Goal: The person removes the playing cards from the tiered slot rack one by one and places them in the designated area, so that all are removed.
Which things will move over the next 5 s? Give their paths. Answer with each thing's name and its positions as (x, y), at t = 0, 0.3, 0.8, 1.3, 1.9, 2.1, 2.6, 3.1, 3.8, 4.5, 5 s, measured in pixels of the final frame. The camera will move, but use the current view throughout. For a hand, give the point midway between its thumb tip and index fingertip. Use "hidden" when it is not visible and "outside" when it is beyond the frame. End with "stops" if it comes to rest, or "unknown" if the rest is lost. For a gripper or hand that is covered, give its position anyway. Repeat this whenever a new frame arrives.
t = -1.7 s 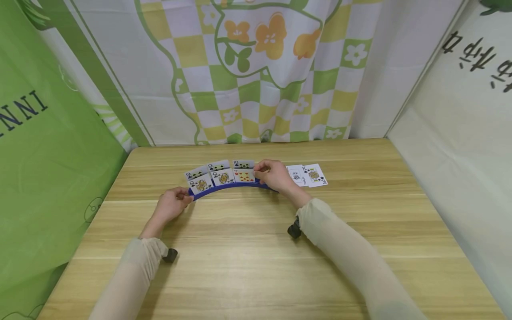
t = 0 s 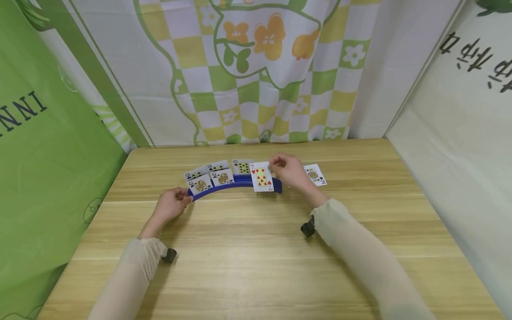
seven of hearts card: (262, 177) (266, 175) (277, 171) (288, 168) (300, 165) (305, 164) (315, 164) (322, 166) (331, 169) (332, 172) (332, 174)
right hand: (272, 166) (278, 164) (288, 159) (299, 156) (312, 153) (316, 151) (325, 151) (332, 152) (340, 155) (344, 163) (346, 165)

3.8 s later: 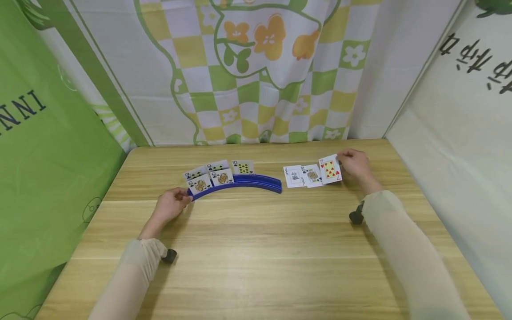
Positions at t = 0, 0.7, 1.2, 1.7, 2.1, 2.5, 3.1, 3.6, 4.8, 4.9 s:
right hand: (340, 155) (343, 163) (346, 165) (343, 164) (337, 162) (329, 161) (318, 160) (309, 162) (288, 164) (287, 165)

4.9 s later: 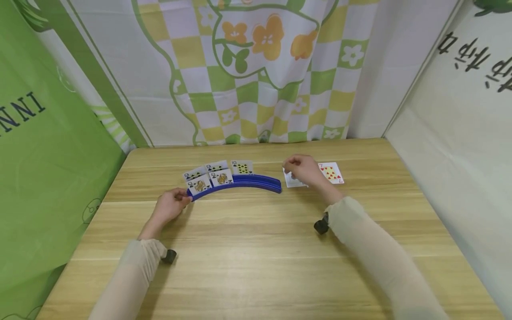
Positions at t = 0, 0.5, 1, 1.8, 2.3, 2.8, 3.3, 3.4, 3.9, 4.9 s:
right hand: (287, 165) (280, 164) (275, 164) (268, 163) (264, 162) (260, 162) (256, 162) (256, 162) (254, 164) (259, 159)

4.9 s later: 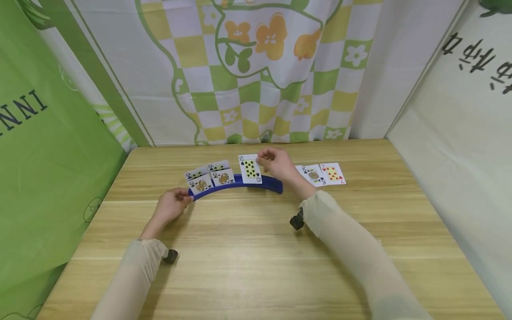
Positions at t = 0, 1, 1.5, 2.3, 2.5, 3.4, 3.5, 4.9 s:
ten of spades card: (250, 169) (264, 172) (272, 175) (279, 178) (283, 179) (294, 185) (296, 187) (300, 200)
right hand: (260, 159) (274, 161) (281, 163) (290, 166) (293, 167) (305, 173) (306, 174) (313, 189)

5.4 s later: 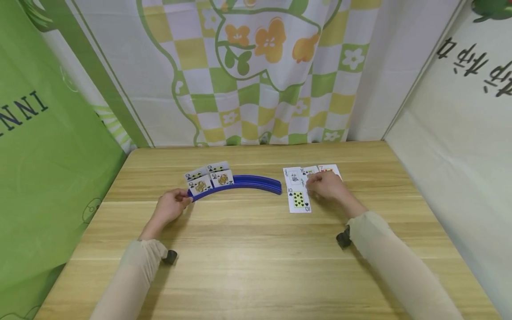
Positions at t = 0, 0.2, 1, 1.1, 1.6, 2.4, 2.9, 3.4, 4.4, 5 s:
right hand: (310, 185) (308, 183) (296, 181) (295, 180) (285, 177) (269, 176) (262, 175) (258, 175) (246, 175) (240, 174)

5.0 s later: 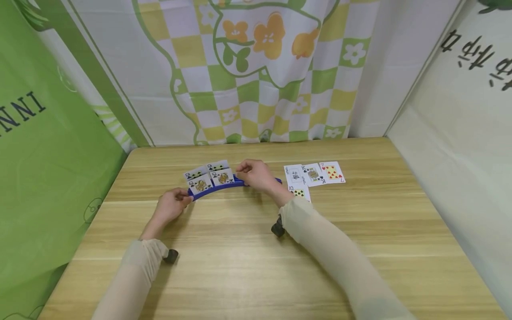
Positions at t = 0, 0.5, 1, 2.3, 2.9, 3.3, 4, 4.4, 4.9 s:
queen of clubs card: (222, 178) (222, 178) (224, 178) (230, 180) (242, 181) (246, 179) (260, 179) (266, 179) (273, 180)
right hand: (240, 173) (237, 171) (234, 171) (239, 168) (250, 167) (254, 166) (268, 165) (274, 165) (283, 165)

